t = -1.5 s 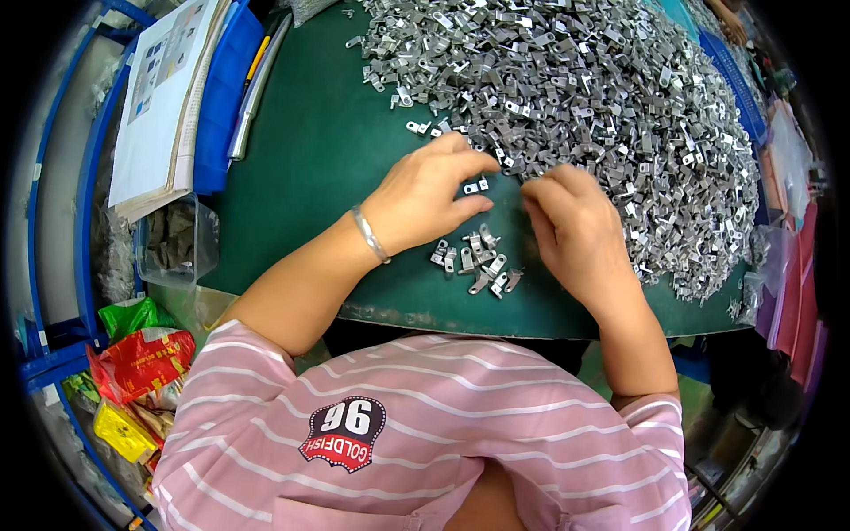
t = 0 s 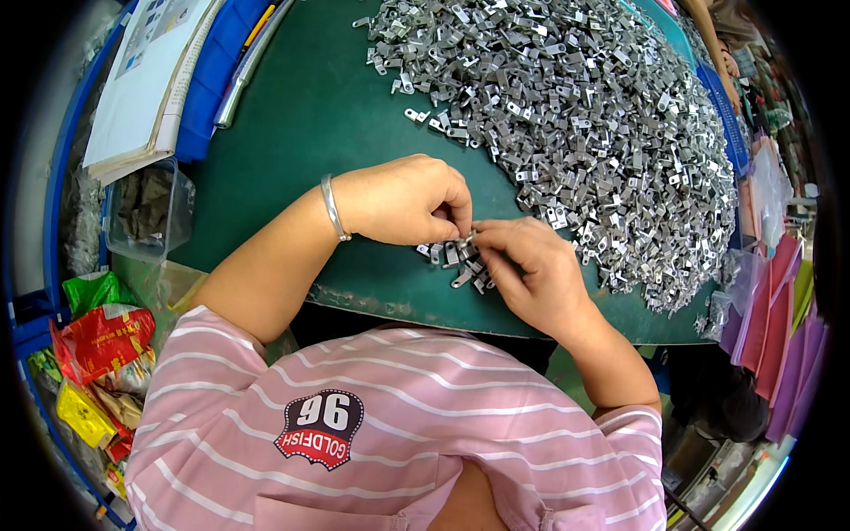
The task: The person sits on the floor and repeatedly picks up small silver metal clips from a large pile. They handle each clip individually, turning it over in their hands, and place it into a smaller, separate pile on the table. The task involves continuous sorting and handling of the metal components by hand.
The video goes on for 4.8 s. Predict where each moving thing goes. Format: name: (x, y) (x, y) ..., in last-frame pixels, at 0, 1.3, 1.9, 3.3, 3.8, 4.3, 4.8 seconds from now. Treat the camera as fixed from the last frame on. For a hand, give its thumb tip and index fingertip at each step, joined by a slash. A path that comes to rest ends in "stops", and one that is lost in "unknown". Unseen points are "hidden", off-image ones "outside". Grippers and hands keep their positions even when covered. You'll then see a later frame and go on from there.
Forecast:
silver metal clip: hidden (482, 222) (447, 255) hidden hidden hidden hidden
silver metal clip: hidden (523, 226) (471, 251) hidden hidden hidden hidden
silver metal clip: hidden hidden hidden hidden (449, 131) (445, 150) (494, 220)
left hand: (450, 232)/(456, 231) (458, 204)/(468, 211) (431, 256)/(435, 253) (460, 222)/(469, 221) (440, 175)/(448, 152) (436, 162)/(434, 141) (478, 237)/(484, 211)
right hand: (485, 251)/(481, 238) (526, 241)/(553, 193) (493, 260)/(491, 248) (528, 243)/(531, 237) (554, 220)/(549, 198) (533, 231)/(522, 219) (518, 240)/(509, 225)

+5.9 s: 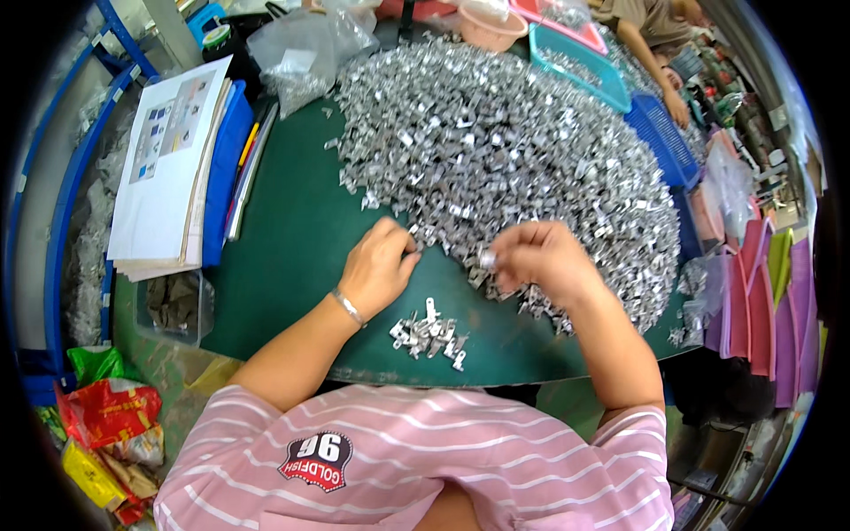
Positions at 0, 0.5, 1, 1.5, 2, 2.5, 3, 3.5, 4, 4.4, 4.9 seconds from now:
silver metal clip: (416, 239) (426, 240) (442, 262) (433, 324) hidden hidden hidden hidden hidden hidden hidden
silver metal clip: hidden hidden hidden (489, 282) (478, 316) hidden hidden hidden hidden hidden hidden
silver metal clip: hidden hidden hidden hidden hidden (489, 294) (495, 312) hidden hidden hidden hidden
silver metal clip: hidden hidden hidden hidden hidden hidden (461, 297) (458, 293) (458, 301) (447, 328) hidden
silver metal clip: hidden hidden hidden hidden hidden hidden hidden (504, 289) (483, 321) (458, 334) hidden
left hand: (413, 254)/(407, 247) (417, 257)/(419, 238) (432, 264)/(432, 244) (420, 323)/(429, 316) (428, 309)/(435, 303) (467, 292)/(477, 280) (446, 300)/(462, 288) (452, 299)/(458, 281) (444, 306)/(457, 293) (427, 323)/(439, 319) (456, 267)/(472, 252)
right hand: (500, 255)/(490, 251) (557, 145)/(551, 128) (511, 289)/(509, 282) (493, 293)/(498, 288) (493, 313)/(485, 313) (492, 305)/(498, 292) (493, 318)/(502, 309) (508, 306)/(508, 292) (500, 323)/(488, 311) (464, 340)/(465, 330) (482, 290)/(483, 273)

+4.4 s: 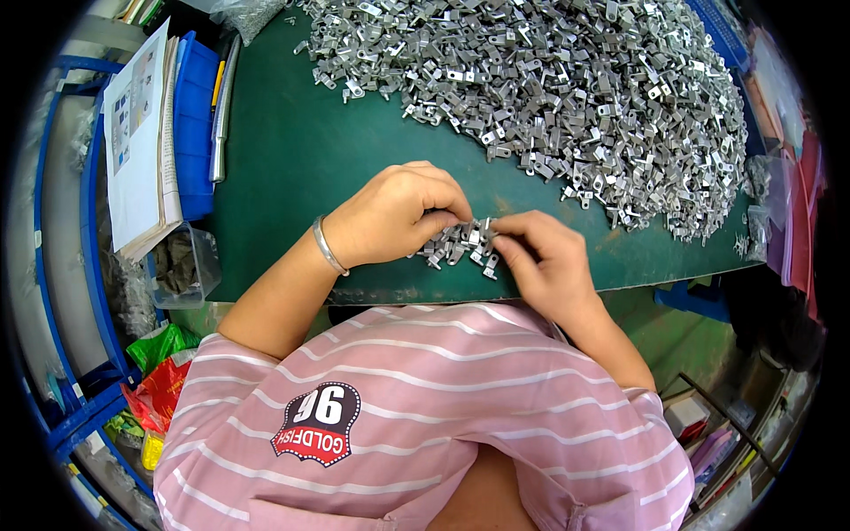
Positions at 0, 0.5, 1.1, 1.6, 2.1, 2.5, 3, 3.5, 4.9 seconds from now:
silver metal clip: hidden (492, 142) (484, 167) (487, 183) (469, 192) (444, 214) hidden hidden hidden
silver metal clip: hidden hidden hidden hidden hidden hidden (532, 157) (510, 202) hidden
left hand: (447, 222)/(461, 216) (476, 149)/(493, 128) (471, 162)/(473, 154) (464, 177)/(473, 167) (450, 183)/(461, 175) (426, 210)/(442, 203) (468, 138)/(469, 127) (466, 144)/(471, 139) (474, 191)/(482, 168)
right hand: (497, 240)/(496, 227) (513, 174)/(511, 153) (516, 198)/(509, 196) (519, 203)/(511, 201) (513, 211)/(508, 205) (526, 191)/(515, 171) (541, 164)/(542, 144) (526, 206)/(518, 196) (527, 191)/(525, 177)

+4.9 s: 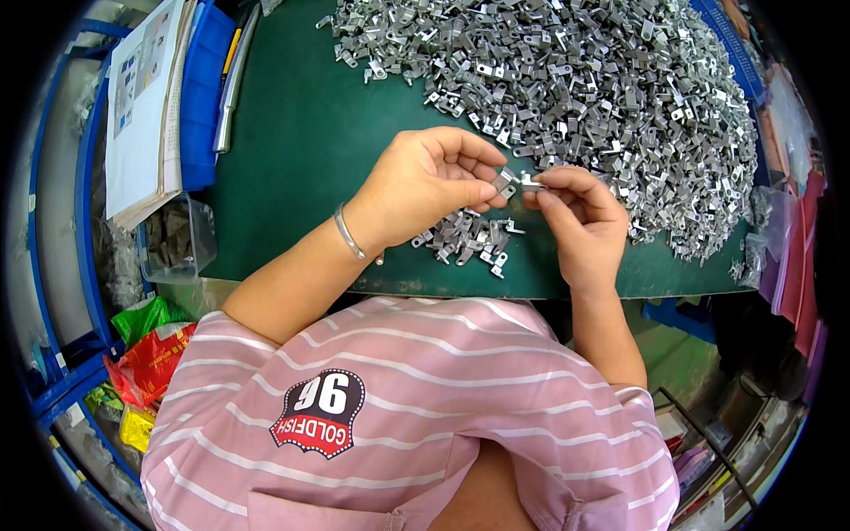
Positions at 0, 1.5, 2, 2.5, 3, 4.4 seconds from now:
silver metal clip: hidden (497, 172) (478, 174) (480, 205) hidden hidden
silver metal clip: hidden (520, 162) (520, 162) (519, 159) (529, 190) hidden
left hand: (491, 189)/(501, 167) (482, 154)/(493, 155) (462, 166)/(472, 156) (460, 205)/(472, 197) (493, 154)/(503, 143) (466, 133)/(464, 118)
right hand: (542, 195)/(542, 181) (543, 171)/(535, 170) (533, 192)/(528, 179) (539, 191)/(524, 163) (540, 202)/(526, 185) (543, 202)/(542, 178)

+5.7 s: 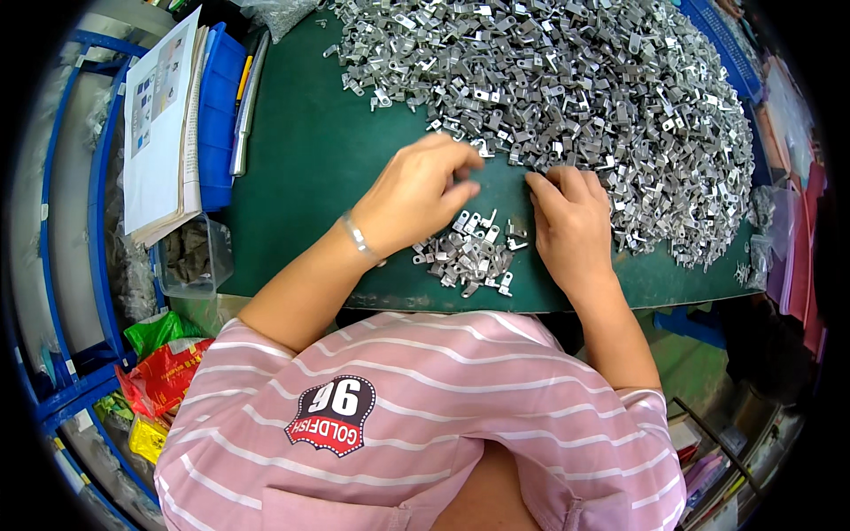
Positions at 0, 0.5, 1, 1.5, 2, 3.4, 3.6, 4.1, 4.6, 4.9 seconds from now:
silver metal clip: hidden (495, 183) (492, 214) (481, 203) (483, 204) (504, 211) (486, 228) hidden hidden hidden
silver metal clip: hidden (534, 219) (510, 223) hidden hidden hidden hidden hidden hidden hidden
silver metal clip: hidden hidden hidden (553, 194) (536, 212) (527, 224) (499, 237) hidden hidden hidden
silver metal clip: hidden hidden hidden hidden hidden hidden hidden hidden (487, 183) (500, 197)
left hand: (473, 185)/(475, 173) (484, 174)/(486, 177) (485, 201)/(486, 203) (474, 181)/(477, 186) (473, 183)/(481, 184) (495, 190)/(506, 196) (470, 233)/(475, 231) (493, 158)/(498, 138) (485, 174)/(480, 177) (490, 181)/(487, 188)
right hand: (545, 204)/(534, 182) (542, 210)/(534, 199) (525, 234)/(525, 227) (561, 211)/(563, 188) (532, 223)/(542, 212) (545, 231)/(539, 218) (516, 249)/(510, 244) (530, 165)/(523, 150) (536, 208)/(542, 193) (539, 221)/(554, 195)

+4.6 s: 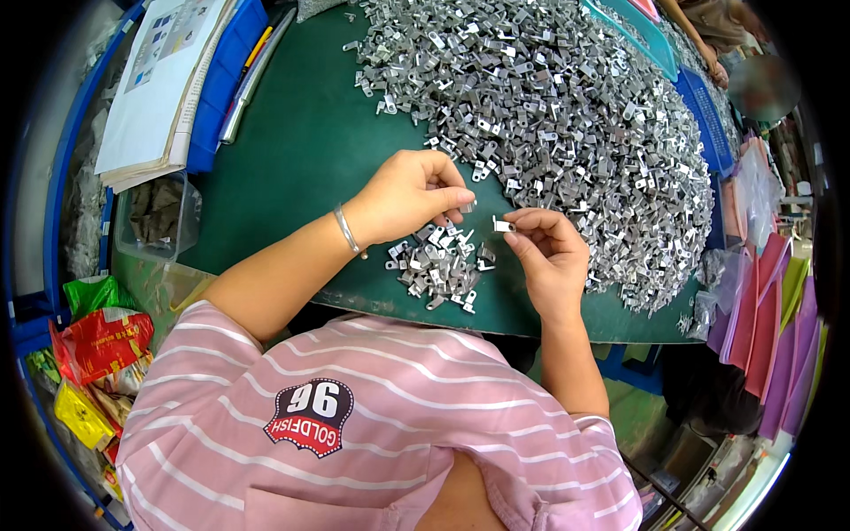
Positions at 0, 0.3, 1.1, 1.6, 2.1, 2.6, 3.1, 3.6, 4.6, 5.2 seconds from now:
silver metal clip: (467, 204) (479, 219) hidden hidden hidden hidden hidden hidden hidden hidden
silver metal clip: hidden hidden hidden hidden hidden hidden hidden hidden (468, 176) (450, 243)
silver metal clip: hidden hidden hidden hidden hidden hidden hidden hidden (497, 185) (493, 209)
left hand: (468, 196)/(462, 198) (473, 203)/(468, 209) (440, 160)/(445, 134) (443, 159)/(447, 142) (443, 157)/(447, 142) (443, 161)/(449, 146) (443, 160)/(444, 147) (439, 150)/(436, 142) (454, 171)/(461, 167) (440, 250)/(444, 235)
right hand: (507, 236)/(517, 223) (510, 247)/(529, 225) (488, 188)/(486, 182) (493, 195)/(488, 186) (480, 176)/(475, 165) (486, 165)/(472, 146) (497, 174)/(492, 156) (475, 201)/(465, 189) (506, 188)/(495, 178) (504, 196)/(494, 201)

